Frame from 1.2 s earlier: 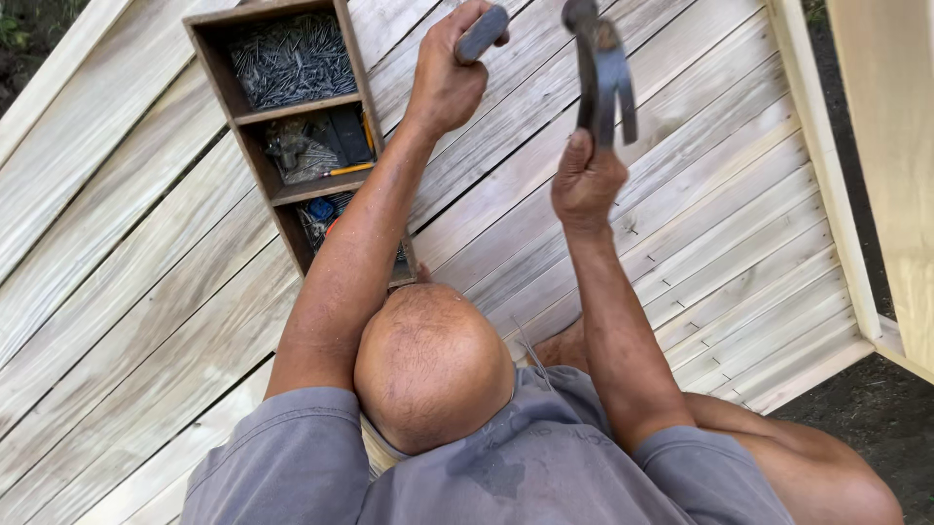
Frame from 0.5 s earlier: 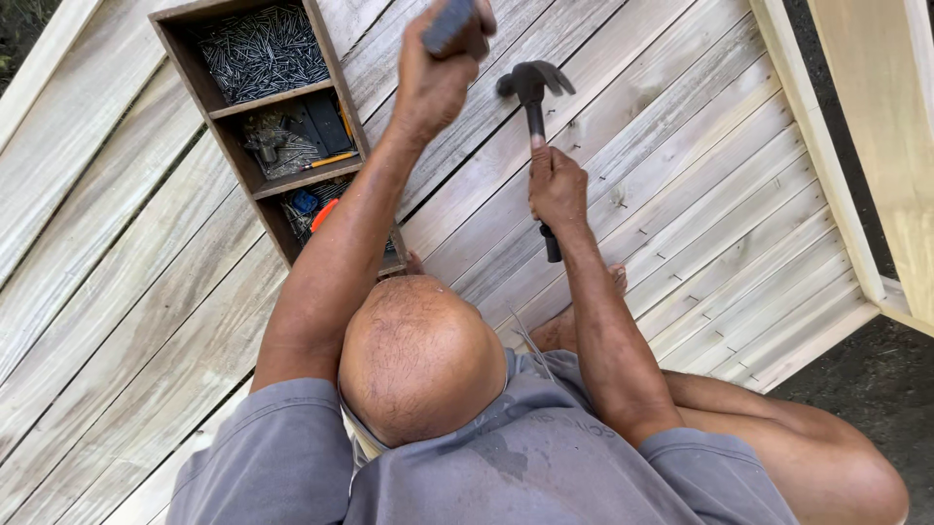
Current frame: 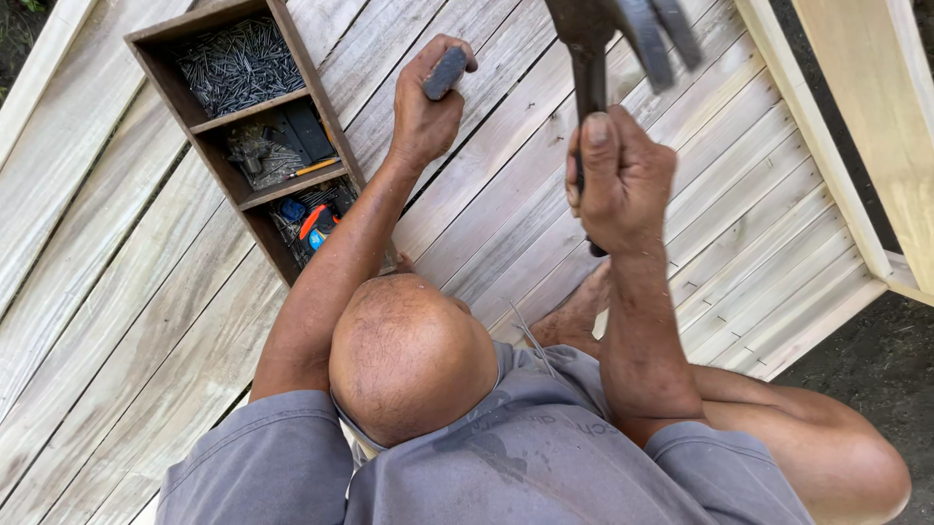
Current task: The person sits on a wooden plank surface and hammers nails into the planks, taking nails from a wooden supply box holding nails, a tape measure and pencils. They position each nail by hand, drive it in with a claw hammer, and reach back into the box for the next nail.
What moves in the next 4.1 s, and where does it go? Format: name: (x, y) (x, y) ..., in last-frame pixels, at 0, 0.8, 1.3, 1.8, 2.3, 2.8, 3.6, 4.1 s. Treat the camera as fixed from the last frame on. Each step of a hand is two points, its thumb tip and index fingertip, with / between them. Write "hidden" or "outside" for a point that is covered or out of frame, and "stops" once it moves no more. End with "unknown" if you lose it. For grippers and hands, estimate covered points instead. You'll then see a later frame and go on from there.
claw hammer with black handle: (591, 90) (525, 104) (610, 93) (557, 111) (524, 120) (518, 166) (614, 166) (593, 263)
gray metal bar punch: (444, 73) (444, 69) (453, 70) (454, 74) (453, 75) (490, 114) (513, 154) (537, 186)
left hand: (447, 93)/(468, 68) (450, 89)/(472, 61) (453, 95)/(474, 67) (454, 97)/(473, 70) (455, 99)/(476, 67) (486, 108)/(502, 85) (515, 168)/(538, 146) (552, 182)/(554, 170)
right hand: (597, 125)/(575, 162) (539, 125)/(554, 158) (577, 133)/(562, 144) (538, 133)/(535, 153) (523, 134)/(530, 154) (503, 187)/(518, 198) (594, 185)/(591, 199) (595, 278)/(587, 274)

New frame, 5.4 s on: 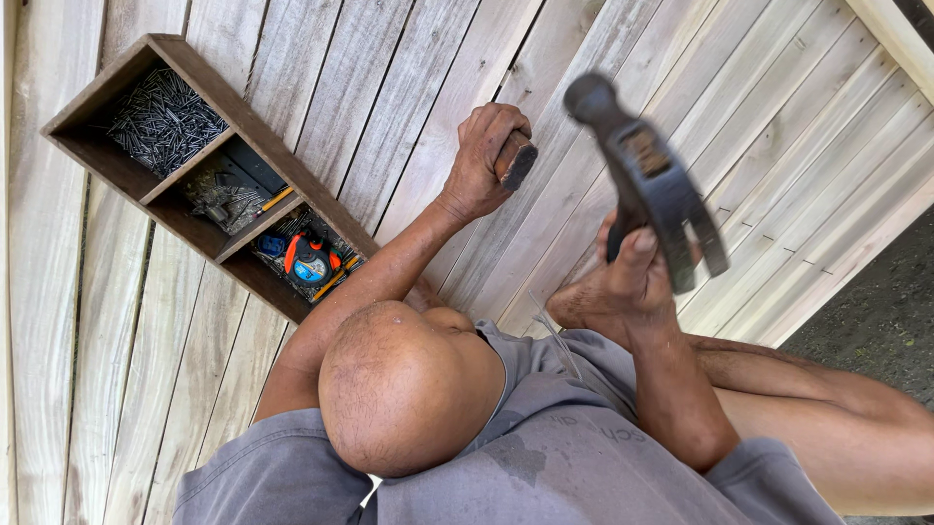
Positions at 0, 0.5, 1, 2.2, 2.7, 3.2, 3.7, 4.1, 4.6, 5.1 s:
claw hammer with black handle: (635, 197) (575, 110) (570, 112) (591, 155) (645, 321) (691, 316) (635, 250) (650, 258) (626, 282) (615, 301)
gray metal bar punch: (514, 159) (516, 162) (517, 160) hidden hidden hidden (504, 126) (523, 150) (556, 189) (554, 187)
right hand: (637, 240)/(608, 223) (584, 131)/(569, 140) (568, 128)/(563, 124) (603, 143)/(587, 168) (661, 315)/(643, 314) (686, 329)/(662, 333) (634, 262)/(614, 283) (649, 283)/(628, 289) (625, 322)/(623, 310) (597, 298)/(605, 287)

